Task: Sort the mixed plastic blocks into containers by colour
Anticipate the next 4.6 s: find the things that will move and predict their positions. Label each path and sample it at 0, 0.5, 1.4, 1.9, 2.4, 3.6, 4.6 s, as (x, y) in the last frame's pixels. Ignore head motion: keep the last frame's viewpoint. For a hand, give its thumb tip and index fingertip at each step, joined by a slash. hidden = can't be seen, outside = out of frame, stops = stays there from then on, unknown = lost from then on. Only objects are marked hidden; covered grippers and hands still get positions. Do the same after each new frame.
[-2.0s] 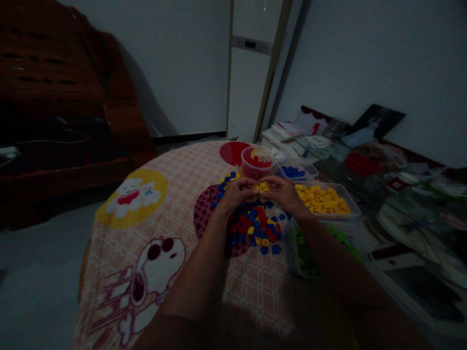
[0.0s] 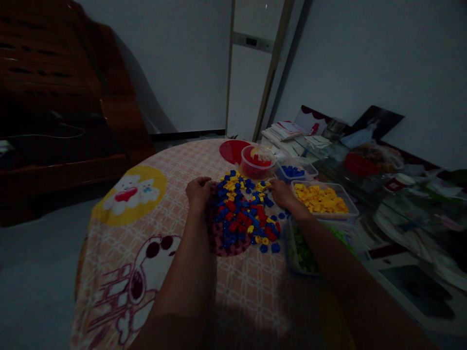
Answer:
blue block: (269, 188) (294, 172) hidden hidden hidden hidden hidden
pile of mixed blocks: (244, 211) (244, 211) (244, 211) (244, 211) (256, 215) (246, 203) (243, 203)
left hand: (210, 183)/(212, 180) (213, 182)/(211, 180) (213, 182)/(212, 179) (214, 183)/(215, 180) (253, 196)/(257, 194) (279, 245)/(286, 228) (274, 231)/(280, 223)
right hand: (273, 191)/(265, 192) (297, 178)/(291, 177) (248, 224)/(236, 216) (363, 175)/(343, 176) (291, 209)/(289, 214) (291, 208)/(288, 210) (291, 208)/(288, 208)

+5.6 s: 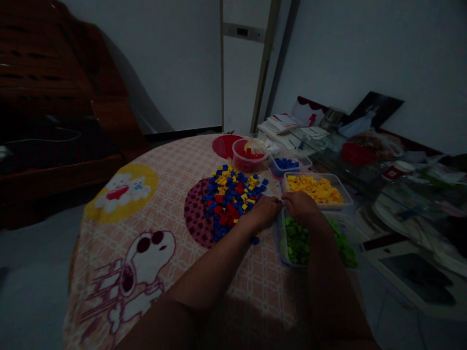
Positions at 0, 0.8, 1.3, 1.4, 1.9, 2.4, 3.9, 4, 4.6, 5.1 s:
left hand: (273, 213)/(281, 211) (251, 195)/(255, 195) (253, 197)/(255, 197) (253, 196)/(255, 197) (252, 196)/(254, 196) (257, 199)/(257, 202) (262, 209)/(261, 211) (260, 201)/(259, 204) (271, 176)/(272, 174) (267, 152)/(270, 144)

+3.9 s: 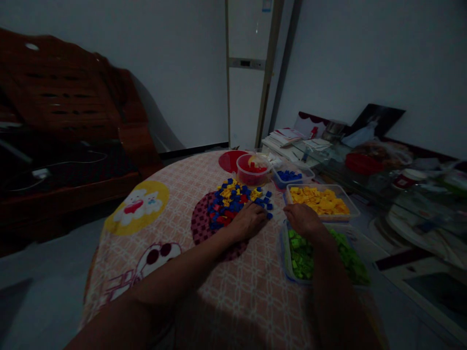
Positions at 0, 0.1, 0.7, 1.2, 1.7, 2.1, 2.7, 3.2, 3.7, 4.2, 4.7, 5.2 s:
blue block: hidden hidden hidden (270, 198) (270, 198) (270, 198) (270, 198) (274, 185) (282, 180) hidden hidden hidden
blue block: hidden hidden hidden (270, 206) (270, 206) (270, 206) (270, 206) (270, 206) (270, 206) (268, 206) (268, 189) (292, 172)
left hand: (266, 221)/(265, 223) (265, 213)/(263, 216) (275, 188)/(275, 186) (268, 166)/(271, 159) (196, 188)/(195, 185) (198, 189)/(198, 186) stops
right hand: (286, 212)/(284, 216) (286, 212)/(284, 216) (287, 212)/(285, 217) (287, 211)/(285, 214) (281, 196)/(279, 196) (275, 192)/(271, 192) (274, 193)/(269, 192) (276, 185)/(272, 183) (282, 180)/(279, 177) (265, 206)/(269, 207) (268, 192)/(266, 191) (289, 177)/(289, 167)

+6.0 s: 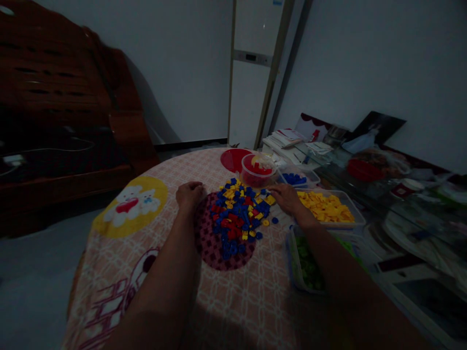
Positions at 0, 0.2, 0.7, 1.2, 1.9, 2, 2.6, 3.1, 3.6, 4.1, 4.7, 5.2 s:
blue block: hidden hidden (267, 192) (287, 178) hidden hidden hidden hidden hidden hidden hidden hidden
blue block: hidden hidden hidden (267, 192) (266, 194) (265, 194) (273, 183) (286, 179) hidden hidden hidden hidden
right hand: (272, 192)/(265, 191) (268, 197)/(260, 192) (270, 197)/(265, 199) (288, 183)/(285, 175) (267, 199)/(263, 199) (266, 199)/(265, 202) (272, 191)/(269, 191) (286, 184)/(283, 183) (284, 185)/(286, 177) (264, 204)/(263, 207) (268, 206)/(260, 202) (271, 206)/(264, 204)

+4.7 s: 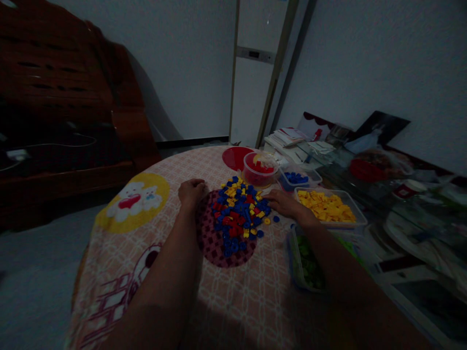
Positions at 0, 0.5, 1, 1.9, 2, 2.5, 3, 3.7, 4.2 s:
blue block: hidden (267, 198) (282, 182) hidden hidden hidden hidden hidden hidden
blue block: hidden hidden hidden hidden hidden (265, 202) (299, 177) hidden hidden
right hand: (269, 205)/(261, 200) (273, 205)/(266, 203) (281, 185)/(275, 183) (267, 202)/(259, 201) (267, 202)/(259, 199) (269, 205)/(267, 206) (297, 179)/(294, 177) (273, 209)/(265, 211) (271, 208)/(269, 208)

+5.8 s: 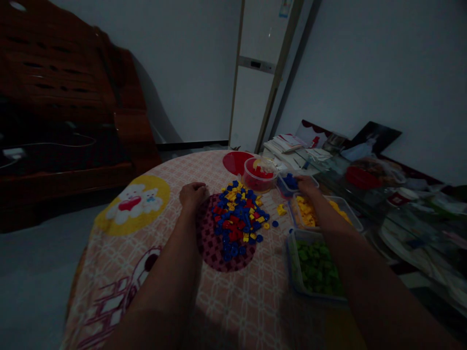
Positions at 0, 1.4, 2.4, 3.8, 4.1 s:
round blue block: (275, 224) (275, 224) (295, 188) hidden hidden
right hand: (292, 181)/(286, 180) (280, 210)/(276, 212) (295, 188)/(293, 186) (288, 227)/(280, 221) (288, 228)/(282, 223)

